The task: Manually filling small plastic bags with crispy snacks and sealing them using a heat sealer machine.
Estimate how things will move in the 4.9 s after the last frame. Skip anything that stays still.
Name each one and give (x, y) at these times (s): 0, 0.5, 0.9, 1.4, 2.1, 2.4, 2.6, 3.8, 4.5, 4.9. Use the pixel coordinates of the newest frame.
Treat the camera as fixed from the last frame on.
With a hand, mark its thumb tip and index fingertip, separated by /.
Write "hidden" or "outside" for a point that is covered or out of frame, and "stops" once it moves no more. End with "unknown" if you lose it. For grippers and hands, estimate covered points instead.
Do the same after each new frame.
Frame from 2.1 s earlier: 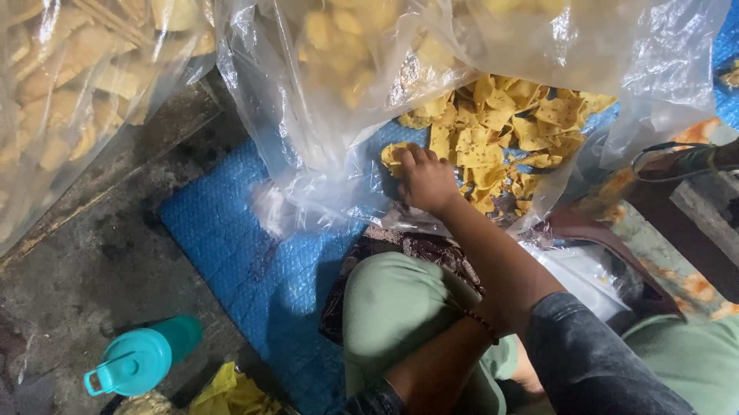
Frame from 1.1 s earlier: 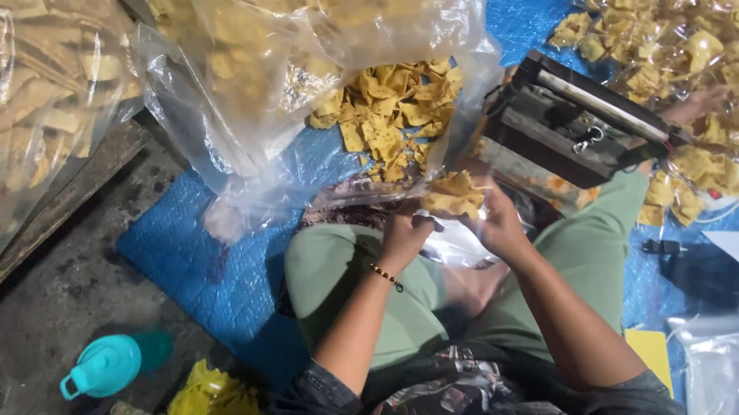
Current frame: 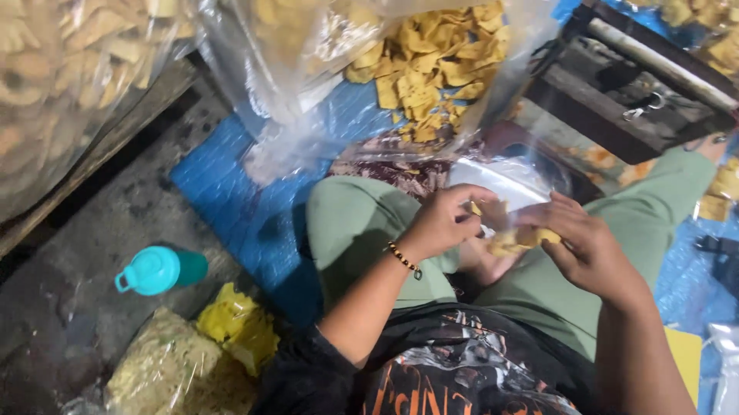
small clear plastic bag: (491, 228) (501, 230) (512, 213) (515, 217) (513, 231) (516, 211) (506, 212) (533, 214) (522, 235) (502, 260)
handful of yellow chips: (514, 236) (527, 244) (572, 235) (546, 241) (523, 254) (570, 265) (543, 265) (545, 214) hidden hidden
left hand: (474, 223)/(493, 197) (475, 236)/(504, 207) (468, 219)/(494, 191) (489, 213)/(504, 192) (489, 235)/(521, 207) (466, 218)/(492, 187) (464, 216)/(492, 183) (495, 237)/(524, 190) (501, 234)/(502, 161) (465, 285)/(476, 259)
right hand: (544, 241)/(525, 223) (562, 259)/(526, 239) (600, 241)/(578, 221) (580, 242)/(553, 229) (558, 282)/(543, 276) (611, 283)/(572, 234) (577, 280)/(541, 238) (553, 210)/(547, 175) (546, 236)/(556, 225) (561, 227)/(581, 228)

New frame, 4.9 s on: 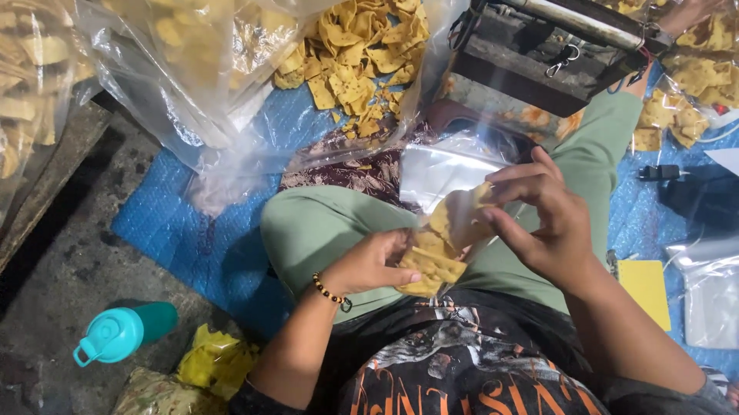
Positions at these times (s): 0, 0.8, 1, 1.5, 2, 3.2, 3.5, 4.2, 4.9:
small clear plastic bag: (441, 248) (425, 283) (418, 267) (341, 122) (330, 119) (439, 235) (450, 288) (450, 285) (462, 240)
handful of yellow chips: hidden hidden hidden (387, 82) (382, 88) (459, 203) (465, 259) hidden hidden
left hand: (417, 279)/(423, 251) (433, 286)/(432, 268) (425, 284)/(434, 252) (338, 123)/(334, 111) (329, 118)/(320, 116) (435, 247)/(443, 212) (457, 279)/(462, 251) (459, 260)/(460, 238) (424, 224)/(429, 225)
right hand: (481, 207)/(498, 204) (441, 263)/(444, 244) (430, 238)/(440, 244) (374, 101)/(371, 98) (378, 89)/(380, 79) (473, 192)/(479, 191) (467, 262)/(469, 251) (484, 244)/(484, 232) (507, 220)/(508, 225)

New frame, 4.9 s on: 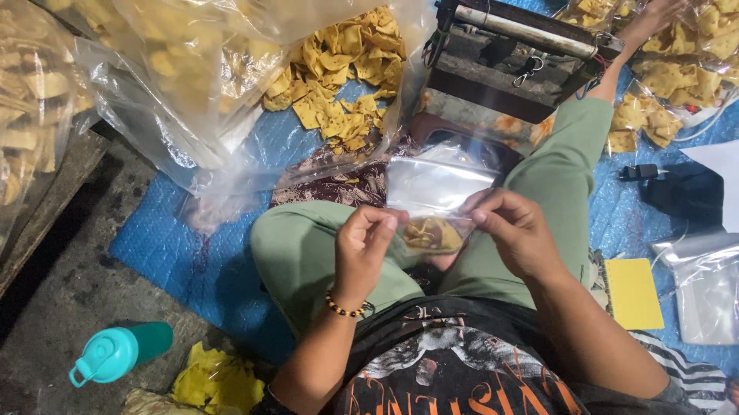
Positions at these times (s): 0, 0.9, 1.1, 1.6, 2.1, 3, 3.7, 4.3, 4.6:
small clear plastic bag: (432, 233) (509, 133) (507, 102) (500, 98) (496, 112) (408, 231) hidden hidden hidden
small clear plastic bag: hidden hidden hidden hidden hidden hidden (433, 205) (444, 223) (445, 227)
left hand: (395, 219)/(400, 220) (479, 119)/(476, 118) (492, 56)/(493, 61) (488, 46)/(487, 50) (492, 70)/(491, 76) (394, 197)/(394, 184) (423, 239)/(417, 233) (427, 224)/(427, 224) (430, 232)/(432, 231)
right hand: (474, 213)/(475, 218) (553, 123)/(554, 128) (563, 68)/(564, 68) (556, 63)/(555, 69) (552, 74)/(566, 57) (418, 262)/(413, 233) (468, 204)/(467, 183) (461, 214)/(457, 199) (452, 222)/(467, 180)

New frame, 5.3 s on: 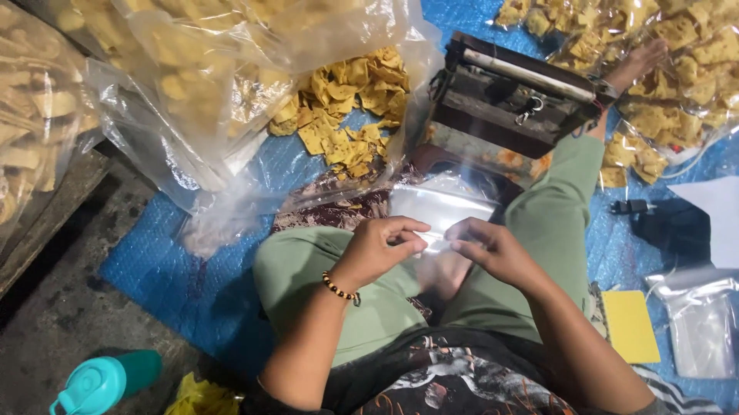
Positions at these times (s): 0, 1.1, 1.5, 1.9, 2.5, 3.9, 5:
small clear plastic bag: (434, 244) (381, 158) (371, 156) (379, 154) (386, 161) (424, 242) (432, 248)
handful of yellow chips: hidden (402, 105) (397, 116) (401, 93) (424, 129) (450, 240) (441, 245)
left hand: (417, 249)/(427, 230) (375, 157)/(378, 151) (362, 148)/(359, 139) (362, 149)/(367, 150) (374, 162)/(383, 137) (400, 243)/(415, 213) (410, 246)/(425, 233)
right hand: (453, 247)/(450, 238) (396, 99)/(406, 93) (400, 126)/(404, 119) (414, 109)/(410, 102) (444, 158)/(432, 143) (458, 252)/(437, 237) (465, 267)/(465, 247)

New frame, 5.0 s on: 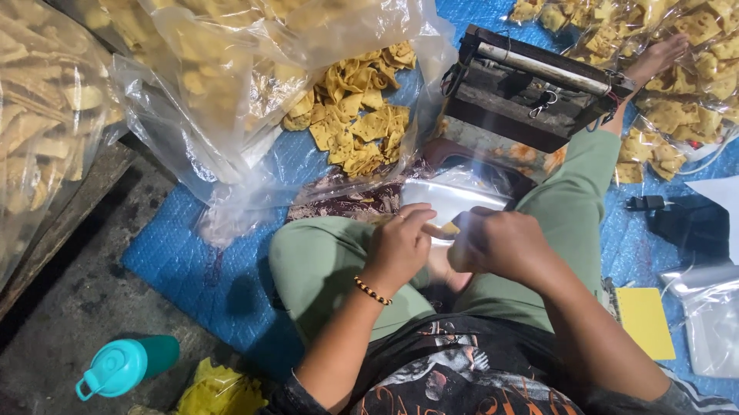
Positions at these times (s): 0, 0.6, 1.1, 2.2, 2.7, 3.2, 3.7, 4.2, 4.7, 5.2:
small clear plastic bag: (441, 233) (415, 225) (397, 229) (416, 227) (426, 239) (440, 226) (337, 165) (354, 159) (371, 166) (379, 192)
handful of yellow chips: (450, 231) (474, 182) (393, 211) (412, 214) hidden hidden hidden hidden hidden hidden
handful of yellow chips: hidden hidden hidden hidden hidden hidden (385, 118) (392, 124) (389, 123) (412, 135)
left hand: (419, 230)/(435, 217) (393, 231)/(402, 225) (383, 230)/(395, 211) (404, 234)/(410, 192) (417, 280)/(415, 250) (447, 270)/(425, 206) (346, 170)/(341, 168) (368, 167)/(353, 152) (378, 180)/(366, 147) (386, 209)/(377, 169)
right hand: (474, 253)/(475, 233) (485, 167)/(478, 162) (399, 223)/(389, 200) (421, 247)/(429, 237) (457, 233)/(454, 226) (463, 204)/(459, 198) (421, 142)/(418, 140) (400, 129)/(398, 124) (405, 118)/(414, 117) (453, 132)/(462, 134)

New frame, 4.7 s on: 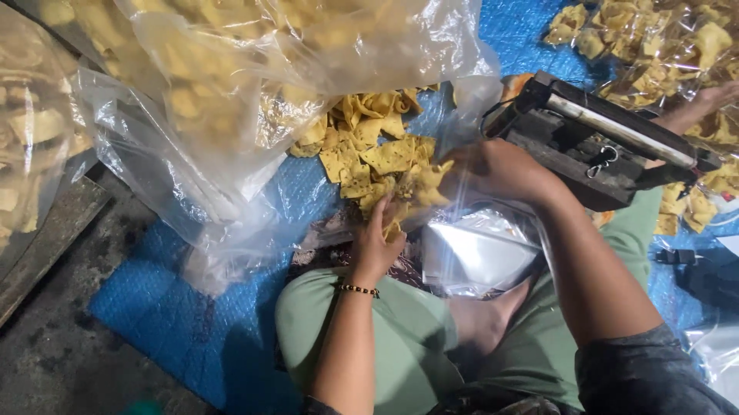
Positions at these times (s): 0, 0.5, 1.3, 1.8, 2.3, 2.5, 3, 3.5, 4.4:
small clear plastic bag: (395, 217) (410, 257) (486, 376) (500, 407) outside outside outside outside outside
handful of yellow chips: (430, 182) (470, 214) (553, 362) outside outside hidden hidden hidden hidden
left hand: (404, 235)/(390, 193) (417, 278)/(407, 227) (472, 391)/(465, 335) outside/(478, 361) (473, 389)/(476, 396) outside/(508, 360) outside/(521, 406) outside/(501, 364) outside/(512, 393)
right hand: (449, 177)/(456, 170) (519, 212)/(528, 212) (553, 348)/(546, 316) (560, 385)/(549, 362) outside/(490, 405) outside outside outside (576, 402)/(539, 375)

